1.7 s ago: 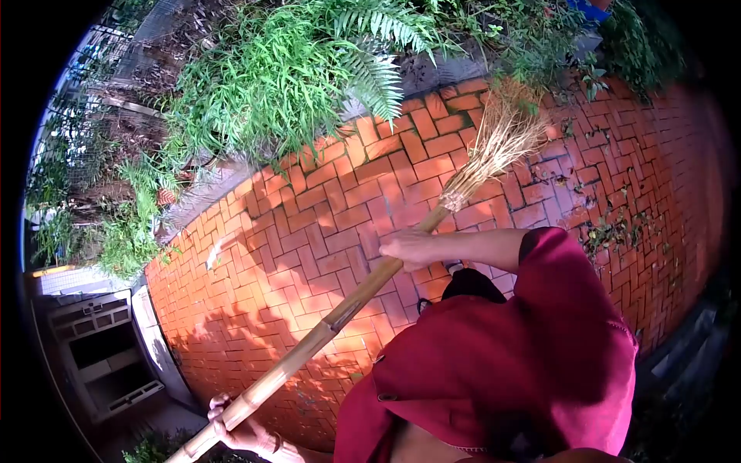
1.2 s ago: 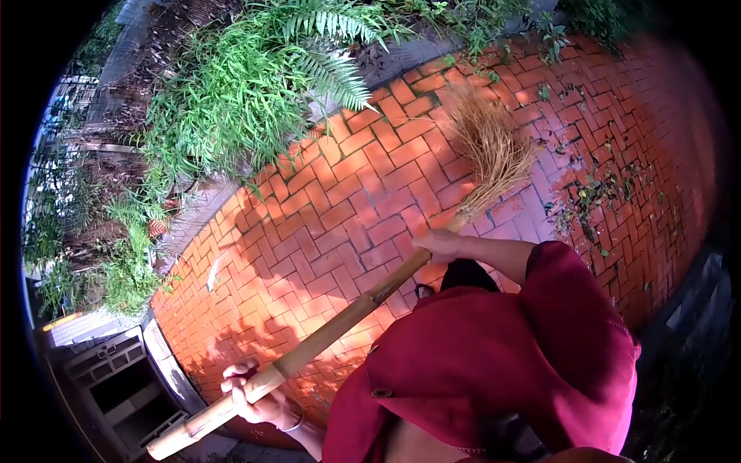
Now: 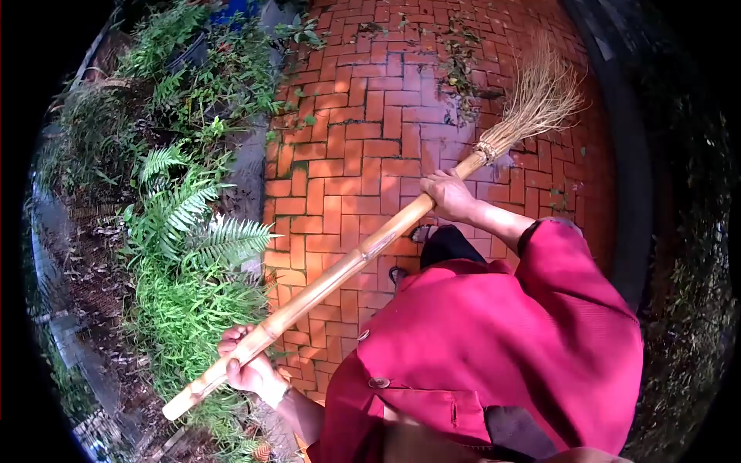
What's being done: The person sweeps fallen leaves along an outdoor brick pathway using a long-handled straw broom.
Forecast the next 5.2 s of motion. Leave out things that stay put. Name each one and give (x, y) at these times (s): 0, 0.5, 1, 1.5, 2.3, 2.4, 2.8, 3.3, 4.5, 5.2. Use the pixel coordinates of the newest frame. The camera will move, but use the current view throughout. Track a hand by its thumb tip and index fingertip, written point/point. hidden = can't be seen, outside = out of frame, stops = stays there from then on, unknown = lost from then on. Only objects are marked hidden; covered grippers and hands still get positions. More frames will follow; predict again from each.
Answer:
straw broom with bamboo handle: (415, 211) (483, 240) (521, 90) (445, 157) (373, 141) (343, 138) (380, 34) (528, 163) (599, 97) (544, 9)
left hand: (235, 365)/(237, 346) (473, 189)/(471, 179) (471, 79)/(435, 72) (197, 57)/(207, 78) (52, 142)/(69, 140) unknown
right hand: (431, 203)/(429, 194) (509, 286)/(517, 278) (498, 102)/(498, 95) (436, 185)/(436, 178) (361, 164)/(358, 156) (328, 160)/(323, 154) (376, 56)/(375, 47) (538, 211)/(541, 204) (578, 121)/(579, 114) (526, 23)/(525, 18)

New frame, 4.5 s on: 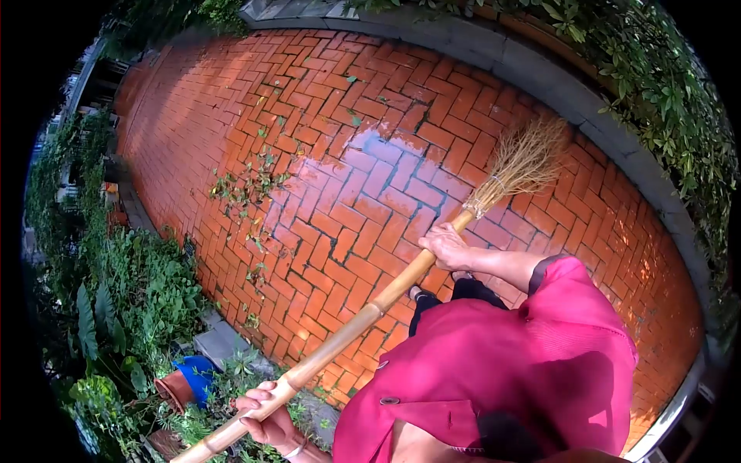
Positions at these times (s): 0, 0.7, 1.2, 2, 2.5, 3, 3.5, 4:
straw broom with bamboo handle: (411, 273) (261, 270) (242, 264) (249, 157) (216, 99) (210, 98) (178, 110) (198, 92)
left hand: (239, 428)/(253, 413) (189, 459)/(193, 445) (142, 398)/(158, 399) (135, 224)/(147, 219) (127, 152)/(136, 155) (89, 192)/(101, 195) (113, 150)/(119, 159) (106, 147)/(115, 149)
right hand: (432, 255)/(423, 251) (284, 263)/(276, 263) (266, 286)/(259, 284) (311, 156)/(308, 150) (247, 111)/(244, 111) (231, 111)/(226, 111) (203, 124)/(198, 123) (229, 106)/(227, 105)

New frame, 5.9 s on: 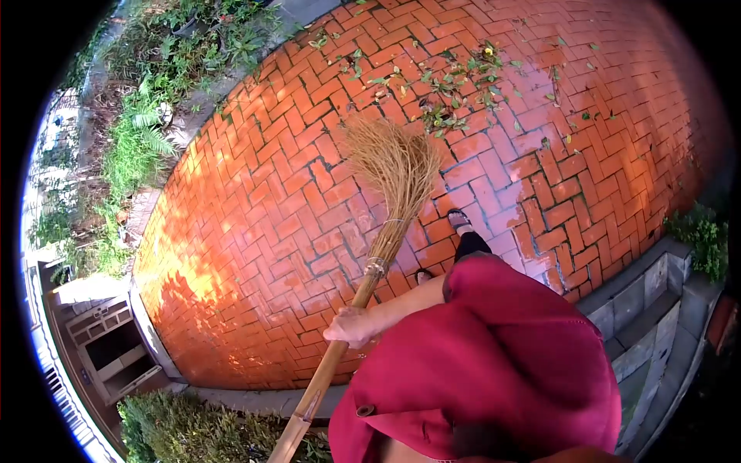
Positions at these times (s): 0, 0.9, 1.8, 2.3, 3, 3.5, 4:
straw broom with bamboo handle: (352, 313) (394, 303) (322, 222) (290, 185) (201, 129) (236, 82) hidden
left hand: outside (180, 415)/(191, 412) unknown
right hand: (362, 323)/(357, 320) (406, 304)/(402, 293) unknown

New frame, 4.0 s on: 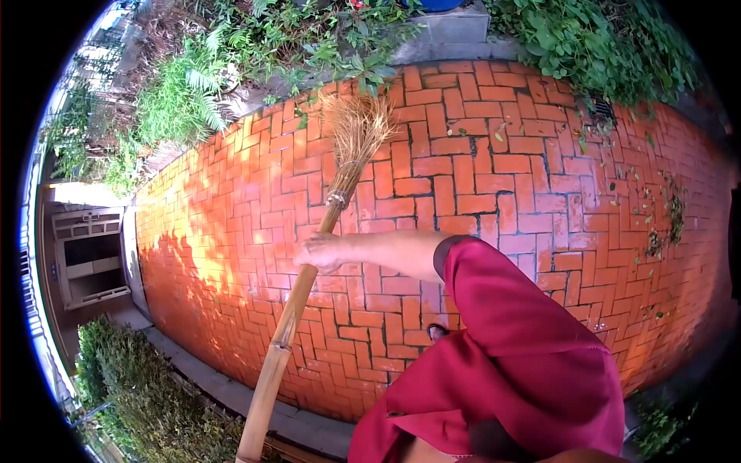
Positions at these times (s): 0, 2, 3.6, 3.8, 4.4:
straw broom with bamboo handle: hidden (498, 240) hidden (623, 316) (666, 306)

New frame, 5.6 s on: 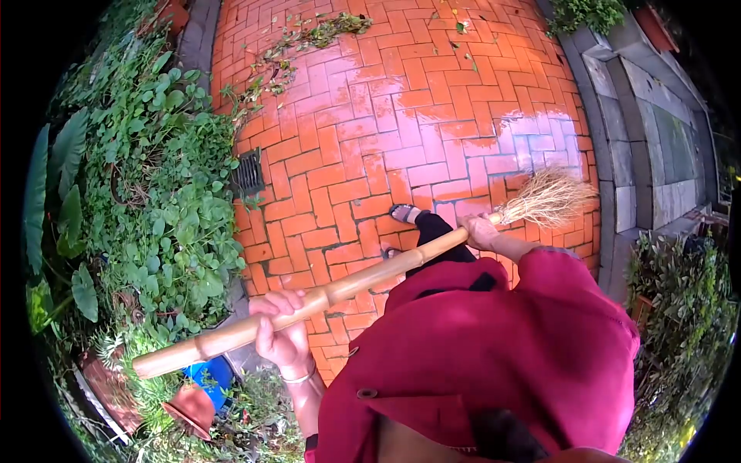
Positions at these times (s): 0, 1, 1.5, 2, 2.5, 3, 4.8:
straw broom with bamboo handle: (417, 256) (449, 148) (426, 36) (527, 75) (540, 6) outside hidden
left hand: (261, 319)/(273, 315) (248, 216)/(270, 218) outside/(178, 390) (589, 164)/(576, 165) unknown
right hand: (466, 238)/(460, 230) (458, 159)/(455, 151) (404, 69)/(400, 64) (495, 103)/(491, 98) (524, 24)/(523, 14) outside unknown

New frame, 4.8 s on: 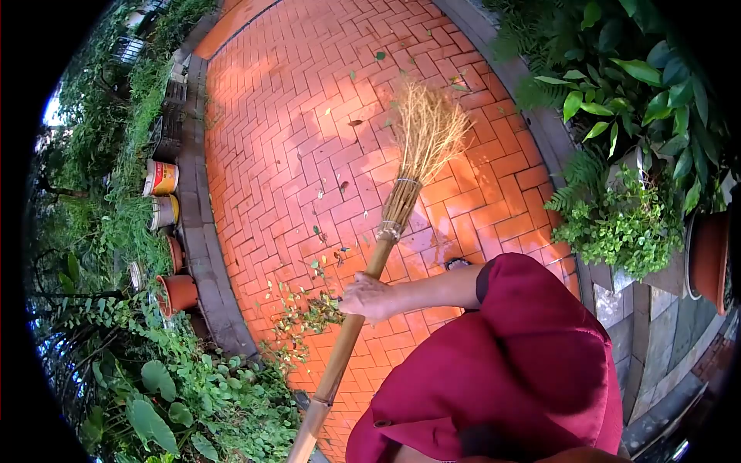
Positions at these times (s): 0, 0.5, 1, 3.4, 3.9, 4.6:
straw broom with bamboo handle: hidden (368, 258) hidden hidden outside (290, 450)

